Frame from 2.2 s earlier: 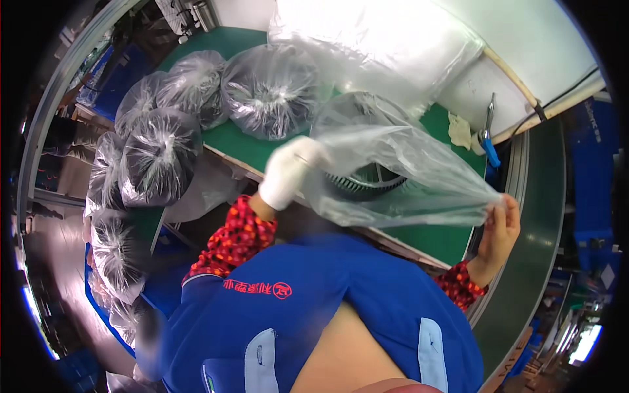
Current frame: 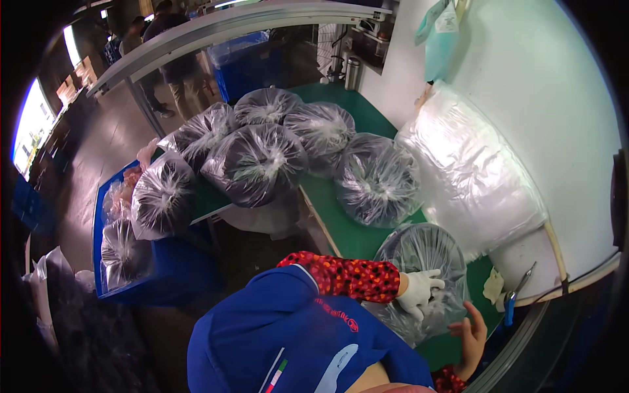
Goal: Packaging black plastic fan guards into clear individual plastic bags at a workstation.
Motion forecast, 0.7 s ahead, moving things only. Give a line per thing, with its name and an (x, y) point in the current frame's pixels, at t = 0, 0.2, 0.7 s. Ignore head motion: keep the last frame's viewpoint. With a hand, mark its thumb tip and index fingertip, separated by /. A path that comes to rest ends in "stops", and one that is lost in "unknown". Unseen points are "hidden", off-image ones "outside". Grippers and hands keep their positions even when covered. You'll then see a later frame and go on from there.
left hand: (420, 316)/(418, 306) (427, 309)/(418, 301) (409, 307)/(413, 301)
right hand: (459, 322)/(460, 311) (401, 352)/(414, 343) (429, 338)/(434, 338)

